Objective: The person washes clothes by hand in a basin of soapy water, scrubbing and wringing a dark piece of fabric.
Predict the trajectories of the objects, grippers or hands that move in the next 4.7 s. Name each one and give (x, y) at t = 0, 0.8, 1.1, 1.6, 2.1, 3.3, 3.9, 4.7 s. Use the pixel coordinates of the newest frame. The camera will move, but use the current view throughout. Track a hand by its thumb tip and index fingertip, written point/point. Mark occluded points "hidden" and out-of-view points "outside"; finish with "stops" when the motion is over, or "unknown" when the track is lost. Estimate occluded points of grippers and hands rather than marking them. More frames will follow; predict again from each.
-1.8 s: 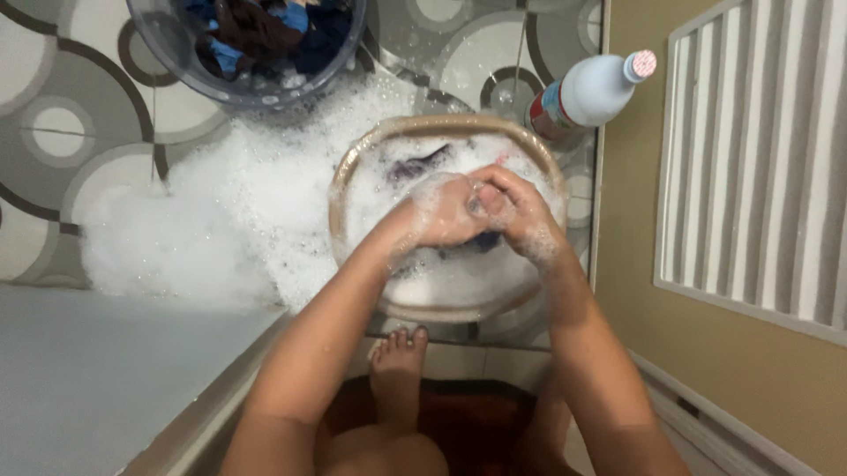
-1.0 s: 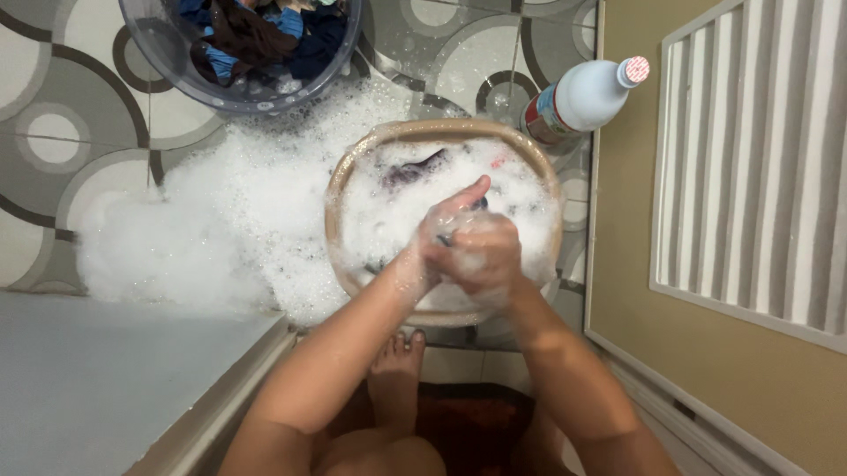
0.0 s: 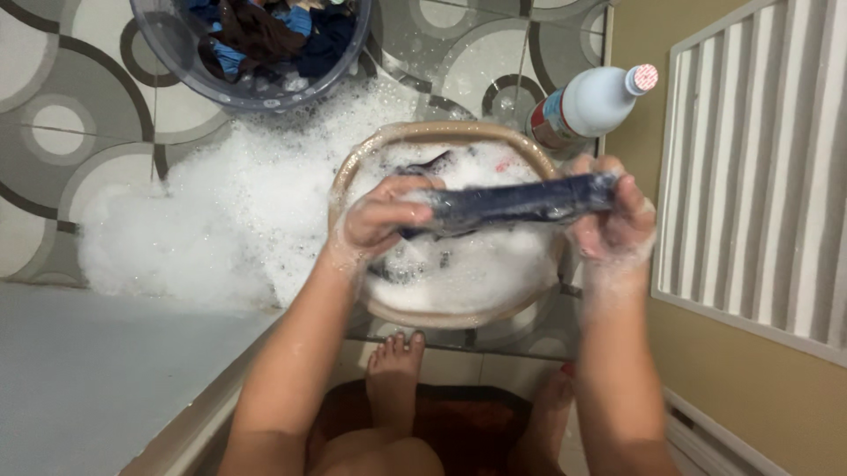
navy blue garment: (510, 205) (464, 218) (443, 221) (459, 231) (478, 239) (479, 214) (510, 245) (472, 287)
left hand: (442, 209)/(457, 207) (450, 190)/(448, 195) (429, 238)/(430, 213) (480, 204)/(486, 200) (502, 207)/(527, 189) (472, 229)/(477, 201) (528, 245)/(543, 217) (509, 207)/(535, 200)
right hand: (614, 167)/(584, 179) (503, 194)/(502, 195) (458, 217)/(462, 206) (485, 225)/(467, 198) (497, 237)/(481, 209) (499, 164)/(495, 184) (552, 192)/(506, 175) (479, 264)/(465, 248)

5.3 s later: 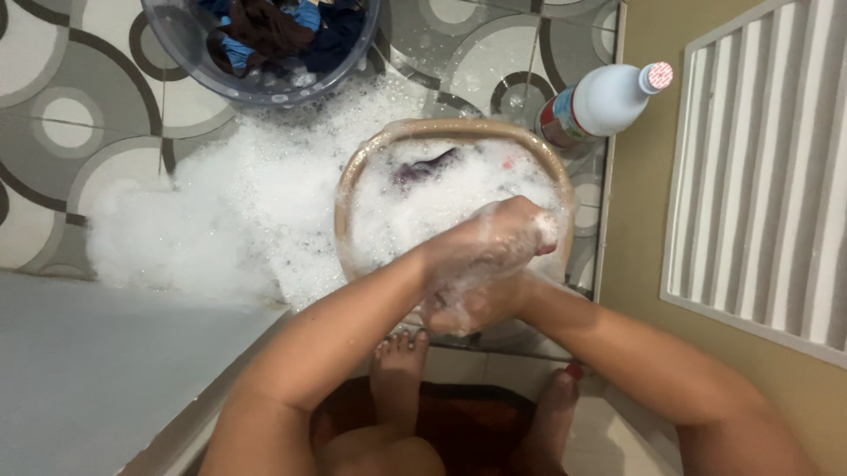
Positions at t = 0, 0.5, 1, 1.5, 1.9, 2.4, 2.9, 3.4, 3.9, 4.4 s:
navy blue garment: hidden hidden (367, 88) (322, 72) stops
dark maroon garment: (425, 167) (425, 167) (425, 167) (449, 199) (533, 173) (482, 210) (470, 203) (441, 213) (500, 204) (531, 220)
left hand: (536, 232)/(549, 221) (508, 259)/(507, 257) (322, 42)/(328, 31) (449, 210)/(460, 177) (475, 179)/(493, 162) (478, 214)/(478, 221) (413, 207)/(413, 196) (409, 217)/(406, 209) (398, 229)/(434, 224) (403, 236)/(394, 238)
right hand: (447, 311)/(444, 305) (438, 293)/(436, 291) (442, 201)/(441, 199) (489, 189)/(481, 191) (590, 163)/(576, 133) (519, 185)/(518, 178) (554, 189)/(558, 188) (470, 197)/(465, 203) (695, 177)/(679, 173) (692, 204)/(711, 146)

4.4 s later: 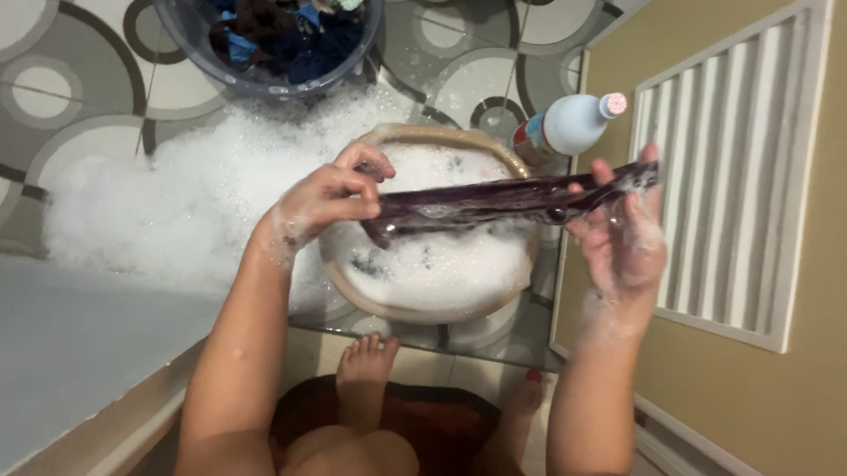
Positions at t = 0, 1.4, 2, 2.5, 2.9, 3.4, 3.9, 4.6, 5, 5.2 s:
dark maroon garment: (496, 204) (497, 204) (517, 178) (513, 177) (461, 209) (443, 215) (446, 222) (441, 227) (445, 223) (456, 220)
left hand: (378, 216)/(369, 219) (441, 200)/(451, 176) (440, 192)/(446, 179) (456, 176)/(466, 193) (451, 162)/(476, 176) (431, 164)/(455, 180) (443, 185)/(465, 197) (451, 202)/(462, 208) (416, 221)/(411, 209) (471, 244)/(466, 219)
right hand: (633, 200)/(650, 153) (533, 199)/(578, 141) (656, 170)/(641, 146) (593, 189)/(602, 149) (497, 230)/(482, 183) (464, 232)/(459, 227) (457, 193)/(462, 186) (460, 188)/(462, 187) (487, 189)/(478, 201) (455, 204)/(463, 199)

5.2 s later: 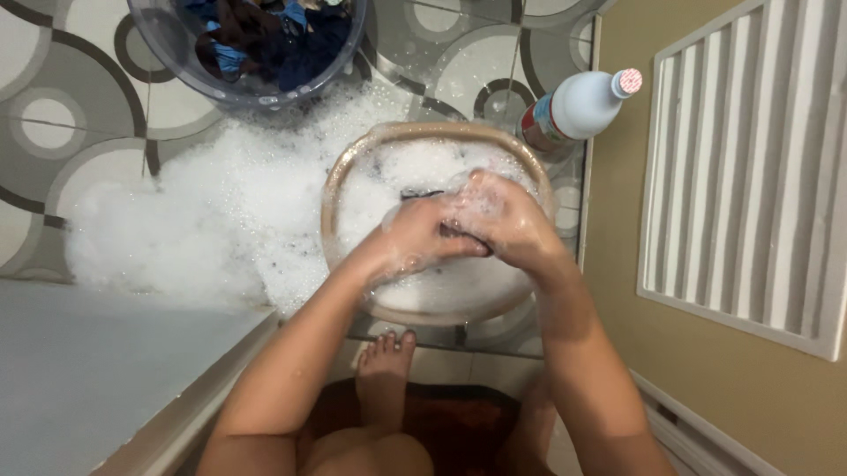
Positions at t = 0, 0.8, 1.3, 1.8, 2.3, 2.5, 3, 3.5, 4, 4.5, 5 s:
dark maroon garment: (457, 231) (461, 228) (468, 225) (468, 244) (472, 223) (491, 213) (491, 200) (485, 213) (461, 217) (486, 209) (456, 206)
left hand: (475, 254)/(469, 225) (447, 182)/(465, 199) (472, 217)/(471, 232) (448, 215)/(438, 233) (475, 199)/(490, 221) (463, 208)/(478, 217) (464, 206)/(478, 210) (461, 183)/(479, 208) (453, 220)/(452, 224) (419, 154)/(454, 174) (461, 204)/(474, 210)
right hand: (455, 213)/(464, 206) (493, 202)/(484, 200) (489, 187)/(492, 183) (544, 254)/(513, 234) (484, 187)/(484, 199) (497, 167)/(501, 170) (483, 191)/(485, 185) (471, 203)/(470, 211) (495, 184)/(500, 209) (559, 175)/(542, 160) (469, 194)/(477, 198)

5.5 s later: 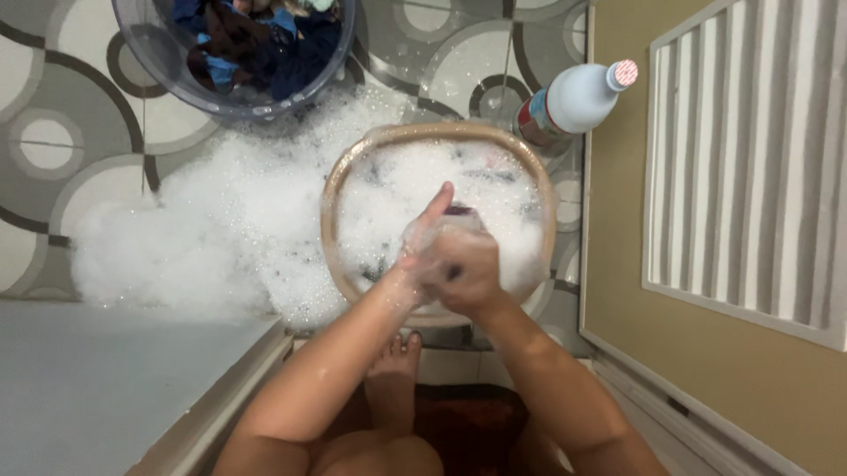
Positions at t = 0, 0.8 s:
dark maroon garment: (457, 218) (440, 233)
left hand: (454, 192)/(473, 219) (420, 201)/(428, 213)
right hand: (436, 237)/(442, 247) (491, 180)/(481, 186)

